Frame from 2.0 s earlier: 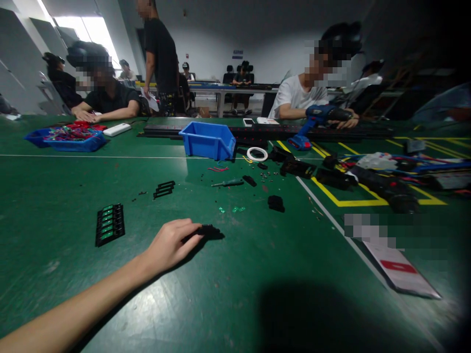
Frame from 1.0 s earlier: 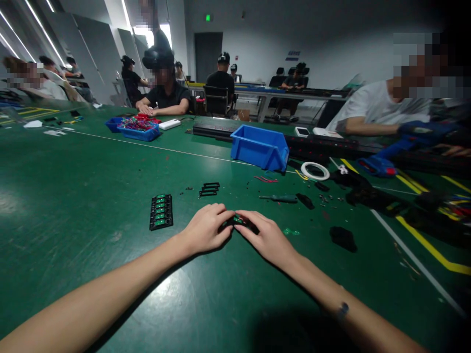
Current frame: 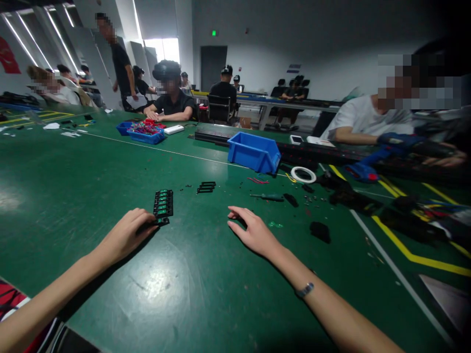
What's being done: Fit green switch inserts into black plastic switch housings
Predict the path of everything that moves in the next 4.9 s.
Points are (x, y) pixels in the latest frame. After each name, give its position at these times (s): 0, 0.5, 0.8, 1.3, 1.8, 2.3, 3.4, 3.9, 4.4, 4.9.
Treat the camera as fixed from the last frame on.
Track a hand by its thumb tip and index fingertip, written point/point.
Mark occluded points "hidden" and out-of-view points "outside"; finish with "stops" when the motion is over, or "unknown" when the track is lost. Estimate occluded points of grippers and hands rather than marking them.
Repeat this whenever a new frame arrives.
black rectangular plastic frame: (205, 191) (205, 191) (205, 191) (205, 191) (205, 191) (205, 191) (228, 205) (231, 211) (232, 209) (231, 205)
left hand: (157, 228)/(158, 223) (159, 221)/(162, 218) (159, 221)/(162, 217) (159, 221)/(162, 215) (158, 219)/(161, 213) (169, 217)/(173, 209) (225, 204)/(225, 205) (230, 212)/(228, 214) (232, 213)/(233, 213) (231, 212)/(236, 210)
right hand: (233, 224)/(228, 209) (233, 221)/(228, 211) (233, 222)/(227, 211) (233, 222)/(227, 211) (233, 221)/(227, 212) (233, 221)/(227, 212) (253, 220)/(248, 211) (287, 235)/(286, 223) (307, 228)/(306, 219) (314, 227)/(312, 217)

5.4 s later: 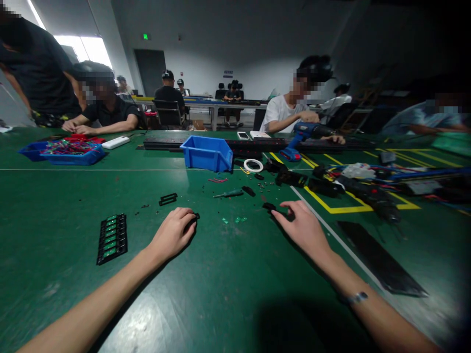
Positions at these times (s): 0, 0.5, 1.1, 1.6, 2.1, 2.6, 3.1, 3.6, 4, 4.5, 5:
black oval switch housing: (269, 207) (253, 228) (229, 247) (226, 244) stops
small green switch insert: (244, 219) (244, 219) (244, 219) (244, 219) (244, 219) (244, 219) (244, 219) (244, 219) (244, 219) (247, 222) (251, 225)
left hand: (195, 223)/(200, 219) (195, 223)/(200, 219) (205, 239)/(212, 226) (223, 248)/(227, 247) (219, 247)/(223, 244) stops
right hand: (274, 212)/(279, 207) (256, 231)/(256, 233) (254, 225)/(247, 217) (247, 223)/(245, 224) (250, 224)/(249, 222) (253, 226)/(250, 221) (261, 223)/(259, 223) (297, 221)/(300, 231) (250, 239)/(246, 240) (250, 226)/(248, 221) (255, 221)/(251, 225)

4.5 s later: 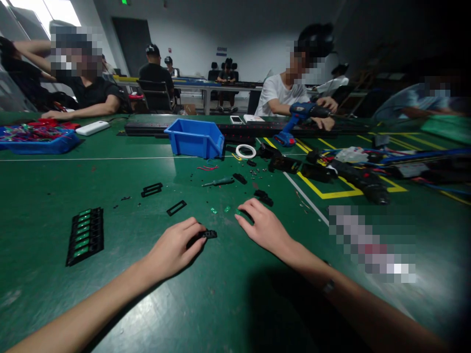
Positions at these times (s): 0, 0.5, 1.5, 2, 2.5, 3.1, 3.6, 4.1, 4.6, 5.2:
small green switch insert: (239, 213) (240, 215) (221, 231) (220, 234) (220, 237) (220, 236) (220, 236) (219, 237) (215, 247) (215, 249)
left hand: (205, 240)/(209, 237) (205, 240)/(209, 237) (204, 239)/(207, 236) (202, 238)/(209, 232) (203, 239)/(209, 234) (203, 239)/(209, 233) (202, 239)/(210, 230) (205, 251)/(212, 238) (207, 256)/(213, 244) (207, 256)/(212, 250)
right hand: (239, 216)/(237, 210) (244, 211)/(240, 215) (224, 231)/(219, 226) (225, 233)/(219, 230) (225, 233)/(219, 232) (225, 233)/(218, 231) (226, 233)/(218, 231) (226, 235)/(219, 234) (222, 248)/(216, 246) (221, 251)/(216, 249)

